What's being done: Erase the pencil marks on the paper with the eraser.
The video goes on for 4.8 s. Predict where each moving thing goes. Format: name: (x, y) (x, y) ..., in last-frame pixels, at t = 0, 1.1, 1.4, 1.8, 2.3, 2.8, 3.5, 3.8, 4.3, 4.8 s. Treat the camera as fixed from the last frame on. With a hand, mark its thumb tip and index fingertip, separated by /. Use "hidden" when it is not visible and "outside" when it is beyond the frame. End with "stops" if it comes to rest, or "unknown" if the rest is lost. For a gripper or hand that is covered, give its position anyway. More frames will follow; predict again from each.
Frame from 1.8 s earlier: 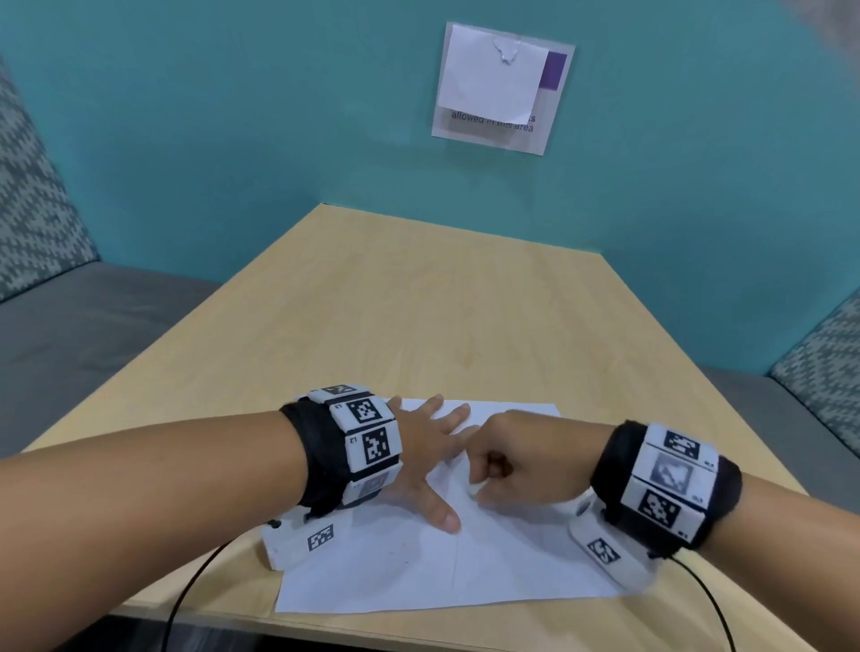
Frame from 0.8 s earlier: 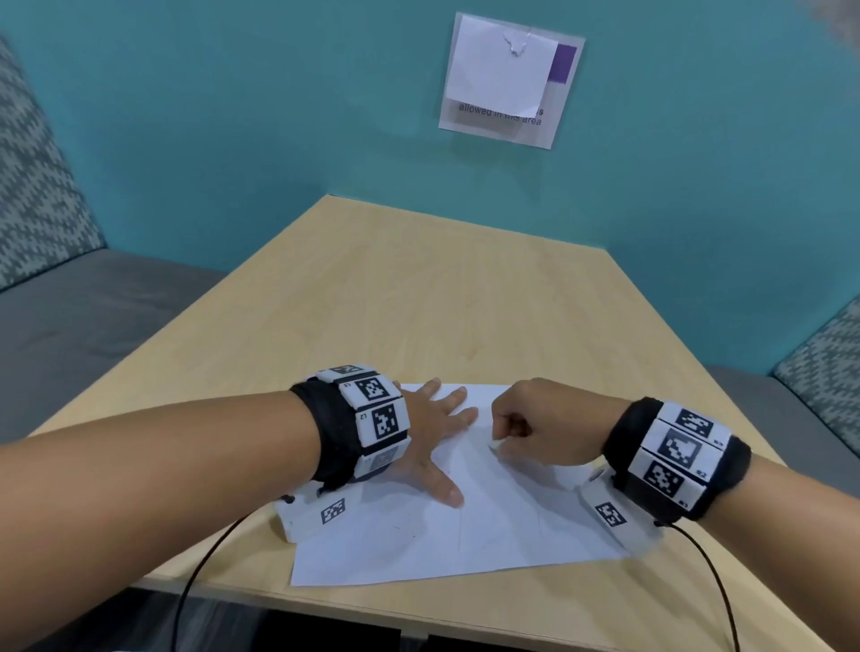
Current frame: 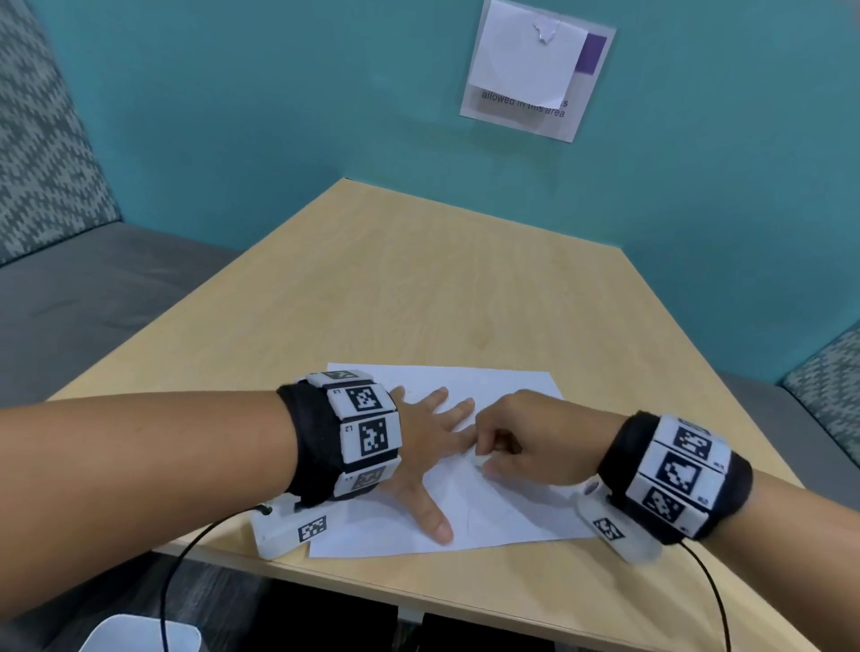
small white eraser: (480, 460) (482, 495) (488, 494) (503, 481) (508, 482) (496, 527) (517, 489) (517, 500) (523, 490) (527, 471)
left hand: (443, 537)/(491, 427) (441, 535)/(482, 418) (441, 533)/(481, 417) (442, 533)/(481, 418) (462, 534)/(516, 439) (461, 535)/(510, 426) stops
right hand: (489, 463)/(489, 461) (489, 496)/(486, 490) (495, 496)/(494, 492) (507, 481)/(508, 476) (513, 485)/(512, 482) (497, 529)/(498, 519) (519, 492)/(521, 487) (520, 503)/(523, 496) (525, 495)/(528, 489) (530, 477)/(530, 470)

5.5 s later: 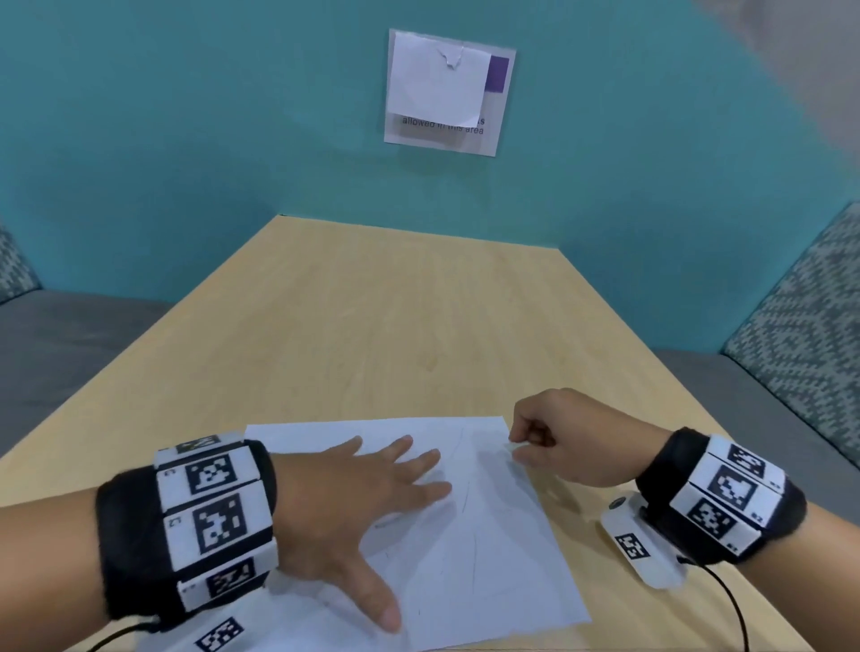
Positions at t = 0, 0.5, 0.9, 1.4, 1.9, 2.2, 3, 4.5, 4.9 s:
white sheet of paper: (383, 531) (396, 514) (396, 519) (394, 526) (397, 522) (395, 522) (399, 519) (396, 520) (402, 516)
small white eraser: (515, 445) (470, 422) (467, 428) (450, 470) (472, 431) (474, 438) (479, 438) (500, 442) (497, 443)
left hand: (401, 618)/(454, 475) (446, 492)/(466, 408) (444, 497)/(464, 408) (446, 498)/(464, 418) (443, 500)/(460, 410) (443, 499)/(460, 410) (464, 495)/(484, 415) (461, 500)/(477, 413) (484, 499)/(503, 420)
right hand: (514, 446)/(520, 448) (474, 422)/(481, 425) (469, 434)/(473, 430) (457, 476)/(464, 470) (472, 436)/(477, 431) (476, 442)/(481, 437) (481, 444)/(485, 437) (502, 445)/(507, 439) (497, 450)/(504, 445)

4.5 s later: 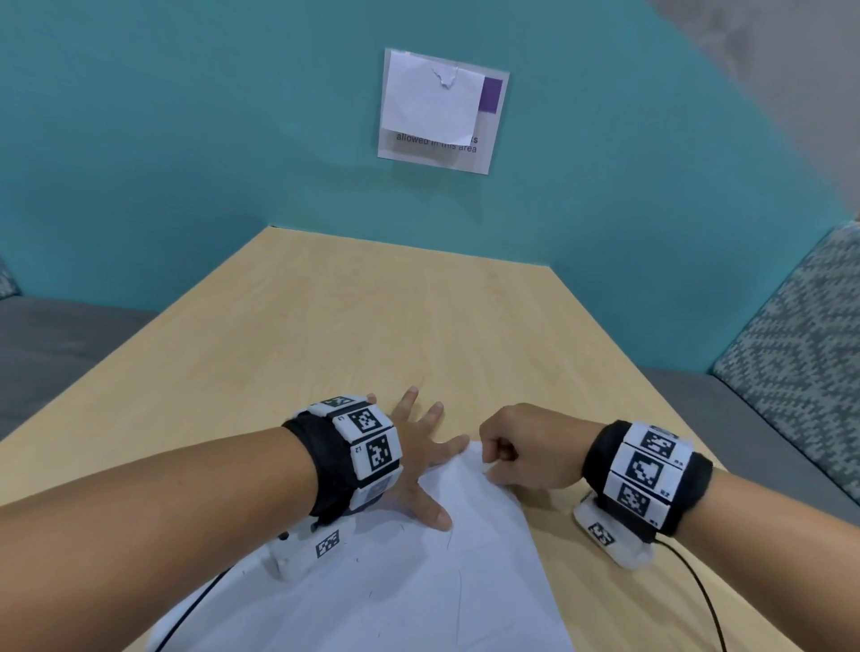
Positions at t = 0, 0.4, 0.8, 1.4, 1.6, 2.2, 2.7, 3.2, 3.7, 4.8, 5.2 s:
white sheet of paper: (376, 548) (383, 544) (381, 544) (379, 547) (376, 550) (369, 565) (367, 561) (368, 559) (366, 556) stops
small white eraser: (486, 467) (483, 468) (484, 483) (485, 507) (490, 491) (461, 486) (450, 542) (468, 496) (469, 524) (479, 535) (488, 497)
left hand: (446, 528)/(464, 435) (469, 527)/(491, 443) (466, 530)/(487, 441) (465, 531)/(486, 438) (467, 530)/(487, 437) (433, 572)/(468, 454) (431, 574)/(461, 452) (436, 573)/(465, 448) (435, 574)/(456, 448) (465, 566)/(491, 465) (465, 565)/(493, 467)
right hand: (489, 470)/(494, 464) (483, 476)/(491, 470) (488, 488)/(489, 481) (488, 509)/(490, 499) (495, 495)/(498, 489) (463, 489)/(466, 483) (459, 547)/(461, 537) (478, 497)/(478, 492) (476, 524)/(474, 515) (485, 535)/(484, 526) (490, 505)/(493, 496)

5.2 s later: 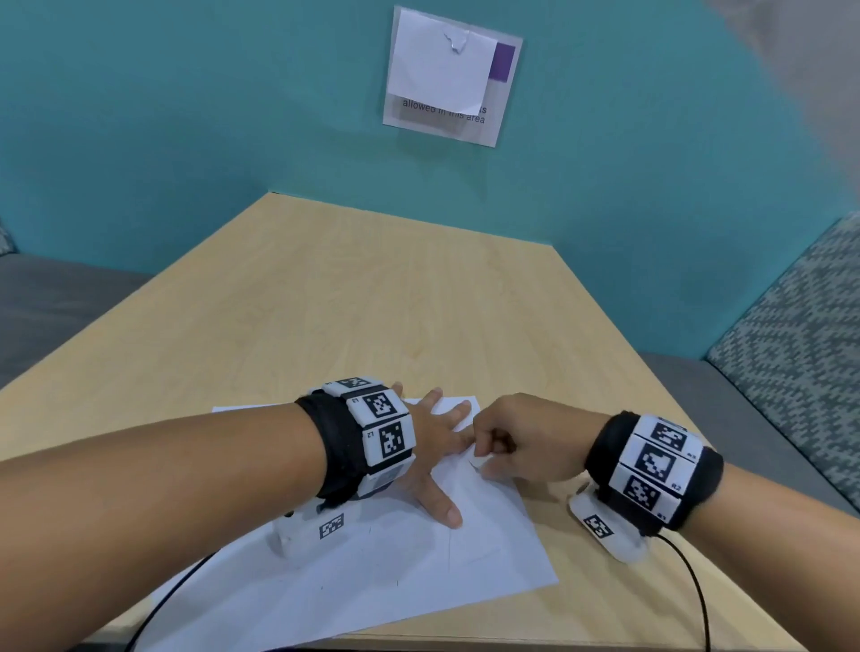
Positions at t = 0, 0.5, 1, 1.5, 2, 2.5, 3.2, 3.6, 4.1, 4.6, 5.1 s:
white sheet of paper: (356, 508) (356, 507) (358, 507) (357, 505) (356, 497) (353, 492) stops
small white eraser: (480, 461) (474, 495) (484, 488) (493, 470) (473, 470) (451, 527) (457, 482) (452, 544) (475, 505) (469, 544) (483, 532)
left hand: (454, 523)/(486, 434) (453, 521)/(486, 426) (454, 521)/(480, 421) (456, 518)/(480, 420) (459, 495)/(477, 400) (427, 566)/(462, 436) (425, 567)/(469, 444) (424, 568)/(459, 435) (425, 567)/(459, 432) (424, 566)/(458, 430) (459, 566)/(502, 479)
right hand: (481, 468)/(484, 461) (480, 500)/(485, 491) (489, 492)/(490, 484) (495, 476)/(501, 469) (473, 473)/(480, 466) (460, 525)/(462, 517) (463, 482)/(462, 476) (458, 545)/(462, 537) (482, 505)/(483, 495) (476, 546)/(476, 532) (487, 534)/(491, 528)

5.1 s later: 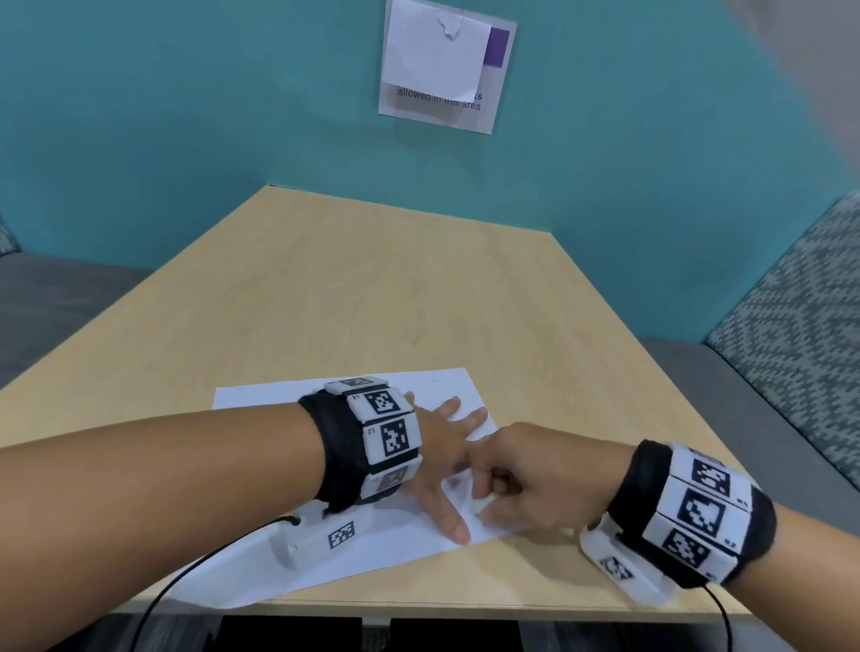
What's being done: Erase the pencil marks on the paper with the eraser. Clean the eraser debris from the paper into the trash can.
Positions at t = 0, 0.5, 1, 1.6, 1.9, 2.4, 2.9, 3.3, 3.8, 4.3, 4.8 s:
white sheet of paper: (352, 473) (352, 474) (353, 471) (354, 472) (354, 472) (354, 470) (360, 472) (394, 477) (264, 549) outside outside
small white eraser: (480, 503) (497, 468) (497, 483) (503, 472) (502, 475) (505, 473) (526, 475) (544, 478) (569, 481) hidden hidden
left hand: (459, 540)/(500, 458) (460, 539)/(505, 444) (460, 536)/(506, 442) (460, 534)/(506, 435) (460, 537)/(506, 435) (459, 535)/(509, 431) (458, 546)/(510, 428) (400, 457)/(419, 343) outside outside outside
right hand: (486, 508)/(489, 503) (501, 476)/(500, 469) (499, 484)/(499, 477) (505, 478)/(505, 468) (505, 480)/(504, 470) (505, 482)/(504, 473) (543, 436)/(540, 416) (525, 452)/(534, 418) (411, 596)/(412, 554) outside outside

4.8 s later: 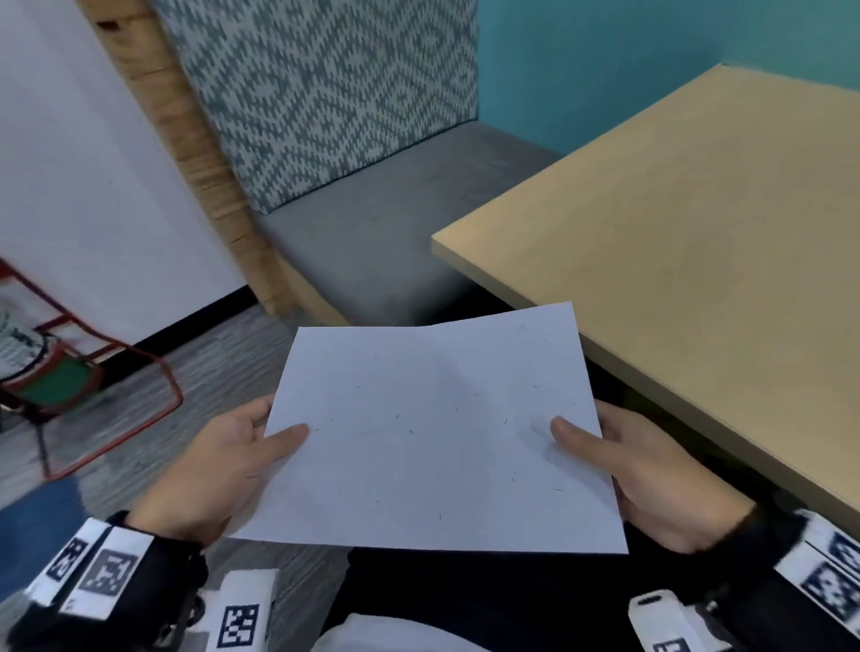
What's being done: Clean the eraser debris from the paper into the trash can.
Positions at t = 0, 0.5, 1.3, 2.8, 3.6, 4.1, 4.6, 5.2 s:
white sheet of paper: (433, 433) (408, 420) (440, 398) (436, 399) (426, 391) (429, 383) stops
left hand: (306, 430)/(322, 405) (325, 431)/(330, 416) (427, 408)/(422, 392) (430, 422)/(427, 411) (452, 404)/(450, 379) (454, 430)/(454, 387) (446, 425)/(445, 403) (400, 429)/(395, 413)
right hand: (554, 427)/(532, 415) (480, 412)/(469, 401) (478, 392)/(467, 398) (471, 390)/(450, 387) (465, 379)/(446, 384) (473, 379)/(450, 379) (471, 380)/(450, 380) (476, 379)/(458, 379)

